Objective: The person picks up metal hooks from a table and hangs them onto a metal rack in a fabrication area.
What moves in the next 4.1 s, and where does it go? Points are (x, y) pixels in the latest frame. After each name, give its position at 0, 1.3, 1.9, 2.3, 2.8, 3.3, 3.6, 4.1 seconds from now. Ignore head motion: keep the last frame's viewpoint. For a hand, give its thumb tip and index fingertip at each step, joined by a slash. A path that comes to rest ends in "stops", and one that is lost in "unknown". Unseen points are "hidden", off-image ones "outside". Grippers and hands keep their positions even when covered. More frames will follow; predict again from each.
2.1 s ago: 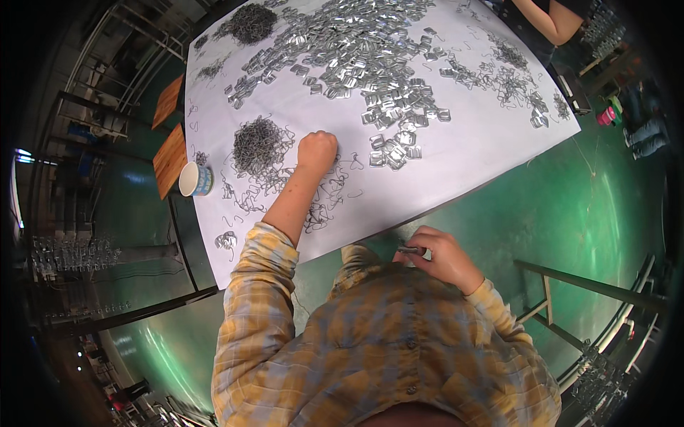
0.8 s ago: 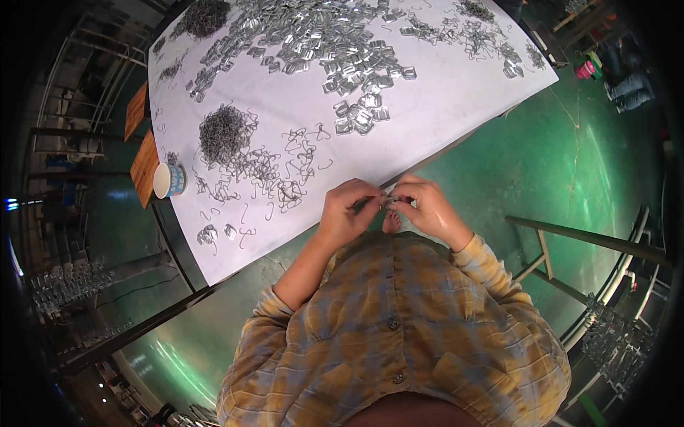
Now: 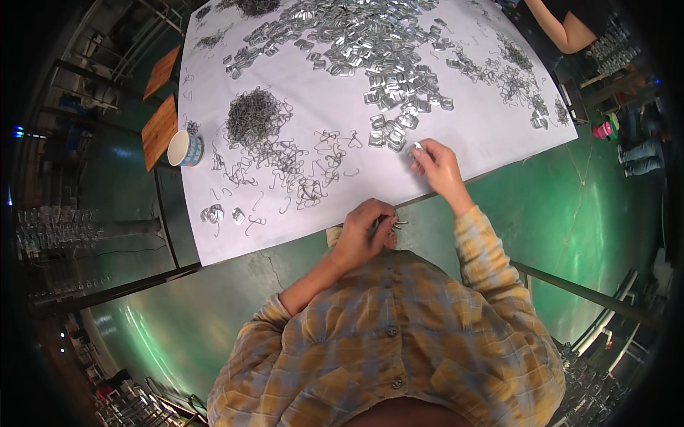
chain of metal buckles and hooks: (393, 224) (397, 218) (403, 210) (407, 212) (398, 227) (392, 211) (400, 203) (398, 206)
silver metal buckle: (415, 148) (409, 217) (409, 206) (413, 212) hidden hidden hidden hidden
silver metal buckle: hidden hidden hidden hidden (401, 135) (403, 173) (409, 192) (405, 194)
left hand: (392, 220)/(391, 215) (328, 130)/(329, 126) (391, 200)/(391, 196) (399, 206)/(400, 200) (390, 221)/(393, 216) (386, 205)/(385, 200) (393, 204)/(390, 198) (392, 207)/(390, 205)
right hand: (416, 152)/(415, 153) (408, 220)/(409, 219) (404, 215)/(407, 209) (405, 217)/(409, 209) (394, 146)/(400, 135) (407, 175)/(405, 172) (406, 198)/(405, 193) (406, 198)/(403, 194)

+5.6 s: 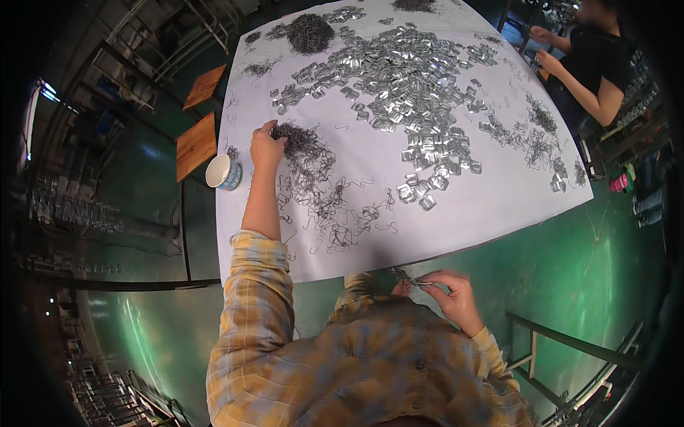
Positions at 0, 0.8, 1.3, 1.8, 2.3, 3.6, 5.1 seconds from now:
chain of metal buckles and hooks: (407, 279) (414, 277) (431, 269) (427, 269) (421, 276) (411, 274) (418, 270)
silver metal buckle: (423, 283) (428, 281) (436, 269) (432, 267) hidden hidden hidden
silver metal buckle: (426, 202) (426, 202) (426, 202) (426, 202) (426, 201) (426, 276) (421, 269)
left hand: (282, 140)/(277, 125) (345, 128)/(342, 130) (416, 240)/(417, 237) (422, 268)/(423, 264) (414, 275)/(416, 270) (357, 198)/(358, 195) (407, 270)/(407, 267)
right hand: (428, 285)/(422, 279) (430, 286)/(430, 281) (436, 275)/(434, 272) (431, 271)/(429, 267) (427, 220)/(433, 206) (426, 282)/(425, 274) (420, 277)/(422, 268)

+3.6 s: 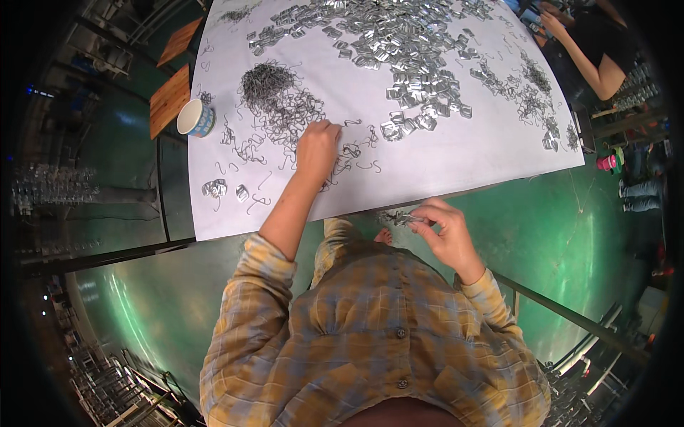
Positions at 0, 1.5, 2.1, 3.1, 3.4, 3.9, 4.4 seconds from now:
chain of metal buckles and hooks: (398, 218) (405, 213) (391, 225) (400, 212) (393, 220) (408, 217) (415, 210)
silver metal buckle: (391, 131) (391, 131) (392, 127) (412, 209) (411, 219) (417, 216) (422, 209)
left hand: (337, 137)/(339, 134) (393, 213)/(393, 209) (385, 224)/(386, 220) (351, 161)/(353, 158) (347, 125)/(346, 126) (358, 136)/(357, 135) (405, 204)/(406, 202)
right hand: (414, 226)/(413, 217) (407, 221)/(409, 211) (388, 130)/(393, 124) (412, 214)/(410, 210) (411, 223)/(407, 218) (416, 220)/(412, 215) (419, 215)/(419, 210)

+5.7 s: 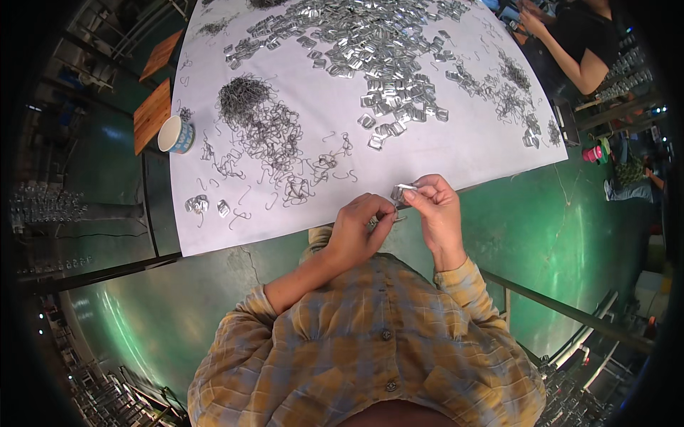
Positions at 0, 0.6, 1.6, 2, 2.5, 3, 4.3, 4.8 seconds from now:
chain of metal buckles and hooks: (393, 217) (389, 216) (386, 213) (382, 217) (372, 228) (387, 213) (378, 218) (382, 216)
silver metal buckle: (404, 192) (408, 212) (402, 211) (393, 216) hidden hidden hidden hidden
silver metal buckle: (375, 142) (375, 142) (375, 142) (375, 142) (379, 133) (385, 201) (392, 213) (420, 222)
left hand: (390, 218)/(388, 214) (338, 158)/(338, 156) (390, 206)/(389, 203) (379, 216)/(378, 214) (368, 228)/(367, 225) (375, 217)/(375, 214) (285, 174)/(287, 175) (404, 219)/(406, 214)
right hand: (407, 193)/(415, 183) (407, 215)/(416, 209) (401, 215)/(406, 207) (393, 217)/(396, 211) (373, 145)/(378, 133) (390, 206)/(389, 200) (395, 219)/(395, 212) (415, 227)/(417, 219)

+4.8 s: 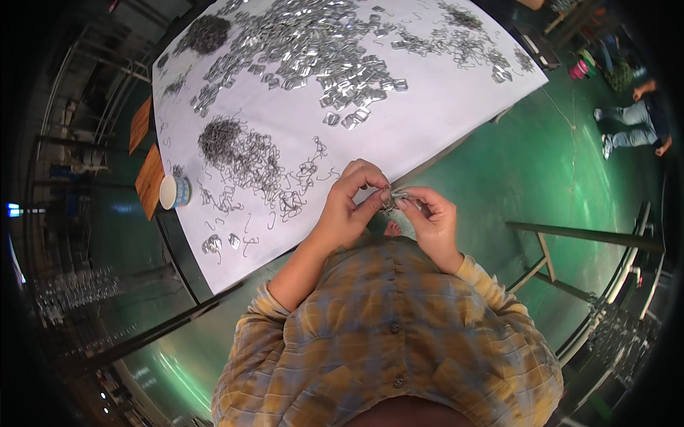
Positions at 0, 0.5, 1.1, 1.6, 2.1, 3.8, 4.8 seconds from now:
chain of metal buckles and hooks: (391, 201) (442, 208) (514, 382) outside outside outside outside
left hand: (386, 196)/(385, 192) (455, 223)/(469, 208) (370, 222)/(376, 217) (363, 214)/(371, 211) (371, 197)/(378, 190) (360, 222)/(365, 220) (358, 224)/(362, 223)
right hand: (401, 201)/(400, 193) (475, 244)/(491, 234) unknown

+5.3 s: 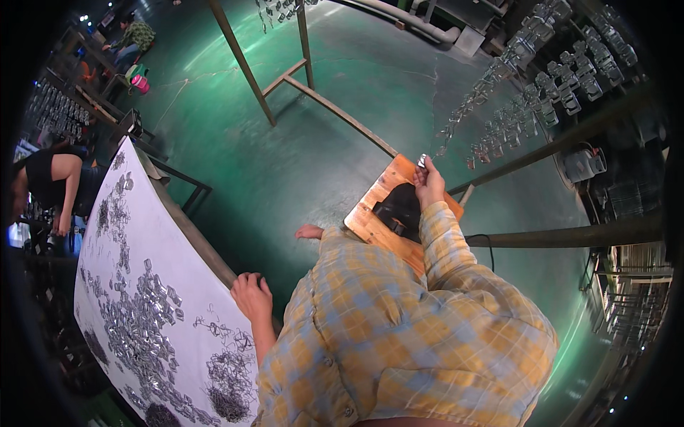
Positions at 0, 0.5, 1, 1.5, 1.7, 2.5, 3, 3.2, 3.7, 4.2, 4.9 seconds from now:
silver buckle with wire hook: (423, 161) (408, 145) (243, 264) (206, 308) (198, 333) (190, 300) (190, 307) (186, 312) (189, 321) hidden hidden
silver metal buckle: hidden hidden hidden (163, 299) (167, 294) (163, 308) (163, 317) (157, 322) (160, 333) (144, 318) (140, 314)
left hand: (262, 281)/(258, 277) (265, 280)/(261, 277) (246, 270)/(239, 264) (204, 310)/(202, 311) (195, 329)/(195, 330) (183, 302)/(185, 304) (181, 310)/(184, 310) (175, 313)/(177, 313) (178, 320)/(178, 318) (226, 345)/(221, 348) (203, 326)/(204, 327)
right hand: (429, 155)/(426, 159) (404, 136)/(405, 142) (249, 263)/(250, 259) (210, 304)/(206, 301) (184, 287)/(175, 291) (172, 298)/(173, 302) (169, 305)/(173, 307) (163, 309)/(167, 312) (165, 318)/(166, 320) (150, 306)/(151, 306) (147, 303)/(148, 301)

